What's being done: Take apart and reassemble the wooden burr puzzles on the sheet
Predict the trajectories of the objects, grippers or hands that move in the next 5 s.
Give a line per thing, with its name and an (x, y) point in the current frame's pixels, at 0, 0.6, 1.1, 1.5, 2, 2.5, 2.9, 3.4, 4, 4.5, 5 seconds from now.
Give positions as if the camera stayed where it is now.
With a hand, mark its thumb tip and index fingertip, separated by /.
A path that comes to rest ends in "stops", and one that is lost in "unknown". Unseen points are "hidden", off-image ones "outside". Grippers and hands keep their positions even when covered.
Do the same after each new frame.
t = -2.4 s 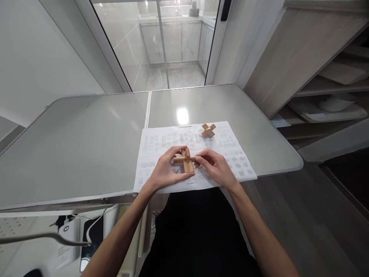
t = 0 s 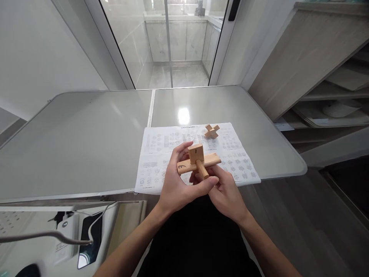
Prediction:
flat notched wooden piece marked 1: (197, 155) (192, 157) (183, 161) (184, 173) (194, 200) (205, 230) (206, 234) (205, 218) (201, 200) (167, 146) (156, 152)
flat slotted wooden piece: (202, 169) (195, 172) (185, 175) (186, 194) (199, 203) (199, 203) (200, 206) (201, 196) (200, 183) (198, 191) (198, 160)
flat notched wooden piece marked 3: (199, 163) (197, 166) (189, 170) (190, 182) (197, 195) (196, 212) (198, 214) (197, 205) (195, 190) (195, 191) (193, 160)
left hand: (218, 180)/(196, 145) (208, 183)/(197, 153) (192, 190)/(194, 158) (197, 222)/(193, 159) (218, 240)/(197, 166) (225, 268)/(209, 182) (225, 270)/(210, 185) (220, 247)/(213, 175) (198, 219)/(196, 158) (166, 155)/(160, 136) (163, 161)/(149, 143)
right hand: (199, 175)/(195, 176) (197, 179)/(193, 181) (192, 183)/(188, 184) (209, 187)/(204, 194) (212, 186)/(225, 211) (215, 206)/(235, 227) (215, 211)/(236, 231) (215, 204)/(222, 225) (213, 195)/(220, 212) (209, 191)/(223, 208) (207, 157)/(211, 174)

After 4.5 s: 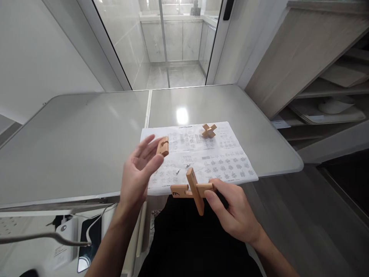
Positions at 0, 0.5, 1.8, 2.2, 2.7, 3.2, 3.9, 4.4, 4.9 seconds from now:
flat notched wooden piece marked 1: (163, 147) (154, 153) (151, 153) (151, 153) (151, 153) (154, 147) (147, 140) (137, 140) (141, 141)
flat slotted wooden piece: (195, 191) (194, 160) (154, 166) (144, 156) (144, 158) (149, 152) (140, 148) (133, 144) (136, 147)
flat notched wooden piece marked 3: (192, 191) (190, 160) (206, 152) (178, 150) (157, 148) (159, 146) (152, 138) (142, 135) (146, 136)
left hand: (162, 156)/(157, 137) (160, 161)/(146, 144) (165, 177)/(154, 150) (154, 165)/(139, 144) (153, 162)/(144, 146) (161, 152)/(159, 140) (155, 142)/(150, 133) (162, 150)/(163, 139) (172, 166)/(176, 161)
right hand: (206, 190)/(220, 207) (204, 157)/(208, 173) (216, 151)/(219, 168) (183, 149)/(184, 162) (168, 156)/(171, 164) (191, 159)/(193, 168) (192, 159)/(193, 168) (191, 158)/(193, 167) (208, 125)/(204, 134)

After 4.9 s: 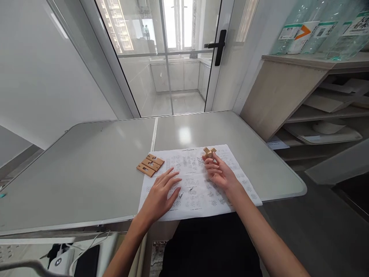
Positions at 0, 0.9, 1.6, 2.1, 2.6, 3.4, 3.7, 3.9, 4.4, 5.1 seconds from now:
pale notched wooden block marked 2: (209, 155) (179, 191) (181, 204) (180, 199) (181, 209) (200, 191) (201, 182) (203, 182) stops
pale notched wooden block marked 3: (211, 153) (182, 194) (186, 205) (186, 205) (185, 208) (171, 195) (175, 194) (177, 194) (188, 201) (216, 191)
pale notched wooden block marked 1: (208, 153) (180, 198) (182, 212) (180, 210) (177, 212) (169, 200) (176, 201) (178, 202) (188, 209) (193, 185)
left hand: (179, 189)/(183, 183) (188, 213)/(183, 187) (190, 236)/(184, 195) (179, 214)/(179, 210) (181, 215)/(180, 214) (174, 203)/(170, 197) (183, 212)/(173, 192) (184, 212)/(174, 190) (198, 226)/(186, 199) (198, 197)/(192, 178)
right hand: (211, 149)/(208, 157) (187, 196)/(196, 208) (190, 213)/(201, 225) (192, 208)/(198, 213) (190, 212)/(199, 214) (203, 202)/(197, 179) (202, 190)/(200, 174) (201, 189)/(199, 173) (195, 202)/(196, 208) (219, 180)/(219, 189)

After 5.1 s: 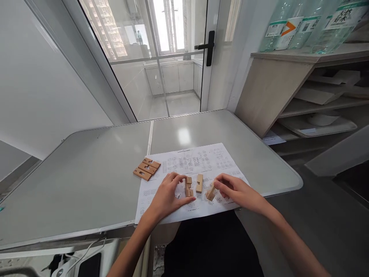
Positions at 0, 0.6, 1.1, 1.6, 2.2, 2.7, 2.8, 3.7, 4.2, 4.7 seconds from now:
pale notched wooden block marked 2: (199, 183) (202, 182) (206, 181) (166, 185) (135, 185) (134, 186) (129, 189) stops
pale notched wooden block marked 3: (212, 192) (210, 182) (216, 180) (174, 183) (137, 180) (135, 182) (125, 187) stops
pale notched wooden block marked 1: (189, 187) (195, 182) (200, 182) (161, 188) (132, 189) (132, 190) (129, 192) stops
left hand: (194, 199)/(188, 180) (206, 196)/(199, 173) (213, 193)/(207, 176) (176, 189)/(163, 179) (146, 182)/(131, 181) (144, 187)/(127, 182) (138, 188)/(128, 186) (130, 195)/(123, 211) (131, 200)/(124, 210) (131, 201)/(123, 211)
right hand: (213, 180)/(215, 189) (207, 171)/(211, 179) (212, 172)/(210, 175) (214, 174)/(211, 174) (213, 174)/(212, 175) (213, 174)/(212, 176) (214, 175)/(212, 177) stops

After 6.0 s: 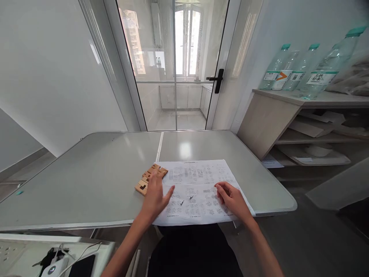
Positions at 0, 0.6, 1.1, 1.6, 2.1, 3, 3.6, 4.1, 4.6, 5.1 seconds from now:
flat notched wooden piece marked 1: (156, 172) (157, 172) (160, 172) (170, 178) (174, 177) (180, 179) stops
flat slotted wooden piece: (148, 175) (150, 174) (152, 175) hidden hidden (171, 186) (171, 184) (171, 182) (168, 176) (169, 177)
flat notched wooden piece marked 3: (161, 169) (161, 168) (165, 169) (170, 167) (176, 169) (188, 183) (189, 182) (190, 180) (190, 179) (181, 183)
left hand: (172, 186)/(166, 173) (173, 187)/(166, 172) (175, 186)/(169, 172) (181, 186)/(175, 170) (183, 177)/(175, 164) (177, 192)/(175, 176) (180, 191)/(181, 173) (171, 186)/(169, 185) (165, 180)/(167, 179) (170, 180)/(171, 176)
right hand: (217, 185)/(215, 190) (217, 185)/(215, 191) (217, 186)/(215, 191) (217, 186)/(215, 191) (217, 186)/(215, 191) (190, 188)/(193, 185) (191, 187)/(194, 186) (192, 186)/(194, 188) (194, 185)/(194, 189) (185, 189)/(188, 195)

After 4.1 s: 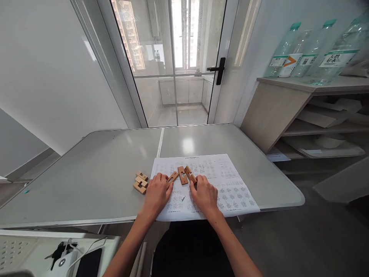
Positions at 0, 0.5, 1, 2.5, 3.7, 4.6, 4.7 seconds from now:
flat slotted wooden piece: (172, 178) (169, 172) (169, 173) (173, 173) (178, 175) (186, 183) (186, 183)
flat notched wooden piece marked 3: (191, 175) (191, 175) (182, 180) (183, 183) stops
left hand: (172, 183)/(170, 181) (165, 177)/(168, 175) (170, 176)/(171, 172) (172, 182)/(175, 170) (176, 184)/(179, 170) (184, 190)/(188, 177) (185, 192)/(189, 178)
right hand: (193, 182)/(195, 184) (195, 181)/(195, 185) (186, 185)/(189, 191) (187, 188)/(192, 194) stops

